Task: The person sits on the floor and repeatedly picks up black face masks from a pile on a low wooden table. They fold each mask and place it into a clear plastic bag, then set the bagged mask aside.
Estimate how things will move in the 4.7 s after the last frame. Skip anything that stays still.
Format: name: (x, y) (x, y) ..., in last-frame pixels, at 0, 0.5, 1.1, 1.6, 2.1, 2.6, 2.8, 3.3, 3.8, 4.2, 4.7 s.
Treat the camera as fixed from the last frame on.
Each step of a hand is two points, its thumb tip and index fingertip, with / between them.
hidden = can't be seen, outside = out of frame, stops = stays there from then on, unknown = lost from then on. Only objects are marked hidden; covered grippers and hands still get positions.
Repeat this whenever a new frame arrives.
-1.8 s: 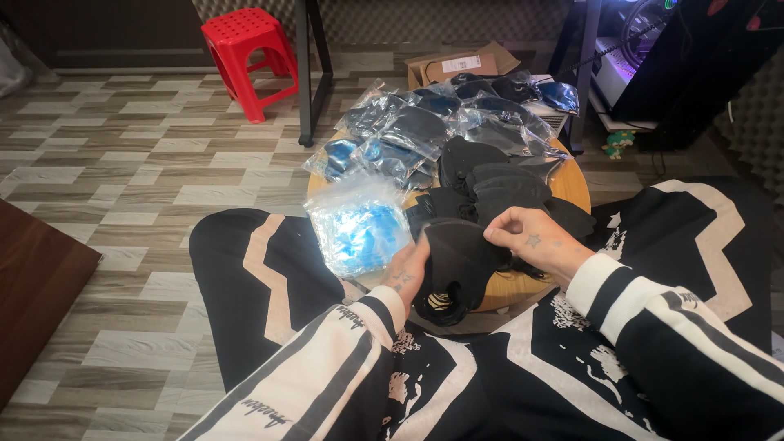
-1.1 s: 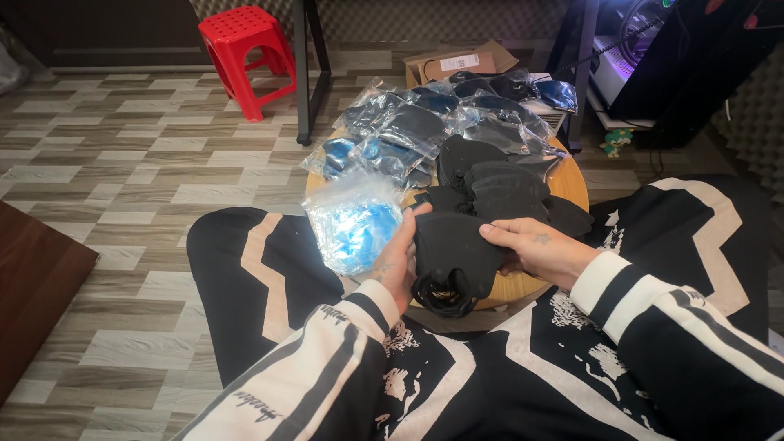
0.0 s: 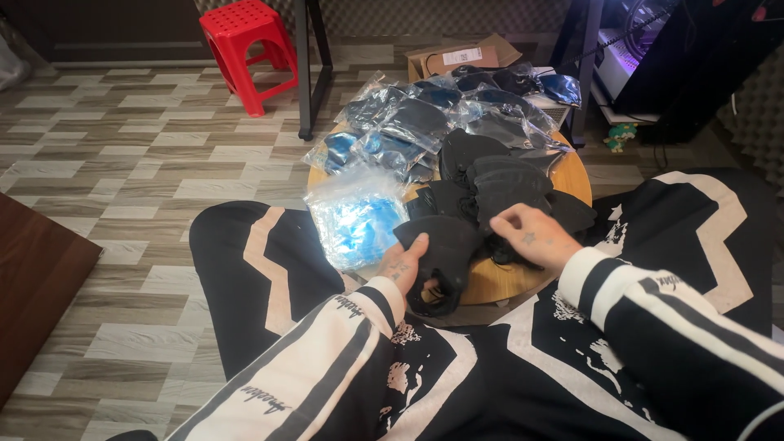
stack of black face masks: (442, 251) (444, 250) (443, 251) (435, 246) (445, 257) (455, 259) (457, 256) (455, 253) (465, 256) (477, 233) (491, 219)
single black face mask: (511, 194) (511, 203) (510, 209) (507, 228) (454, 253) (458, 254) hidden hidden hidden hidden hidden
left hand: (421, 234)/(413, 241) (425, 232)/(412, 239) (426, 233)/(410, 239) (418, 226)/(404, 234) (445, 230)/(428, 234) (439, 216)/(424, 239) (443, 216)/(424, 236) (419, 199)/(440, 197) (448, 232)/(440, 229) (442, 226)/(437, 224) (364, 226)/(347, 223)
right hand: (489, 219)/(497, 223) (508, 231)/(513, 224) (534, 200)/(533, 189) (529, 202)/(520, 203) (484, 231)/(484, 228) (487, 232)/(488, 225) (479, 228)/(481, 225) (480, 224)/(468, 247) (480, 223)/(481, 228) (473, 229)/(477, 227) (493, 214)/(498, 219)

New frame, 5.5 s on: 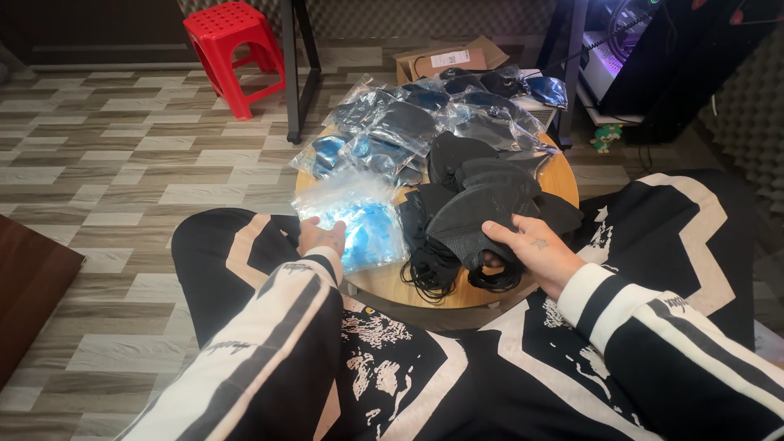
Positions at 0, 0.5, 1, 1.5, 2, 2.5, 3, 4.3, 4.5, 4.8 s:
stack of black face masks: (478, 222) (475, 225) (480, 207) (494, 171) (482, 172) (473, 199) (475, 199) (455, 223) (455, 226) (430, 200)
clear plastic bag: (352, 220) (352, 222) (381, 221) (422, 219) (436, 212) (443, 233) (450, 224) (454, 224) (454, 224) (435, 194)
left hand: (338, 224)/(315, 223) (340, 206)/(329, 205) (378, 192)/(374, 191) (420, 221)/(414, 214) (433, 222)/(426, 213) (448, 224)/(439, 211) (453, 209)/(443, 199) (450, 209)/(433, 200) (447, 209)/(433, 201) (409, 189)/(393, 185)
right hand: (477, 223)/(486, 225) (480, 223)/(486, 224) (486, 212)/(482, 215) (504, 177)/(506, 172) (492, 180)/(491, 172) (472, 207)/(469, 199) (479, 199)/(487, 153) (476, 218)/(476, 208) (470, 216)/(475, 208) (509, 190)/(504, 180)

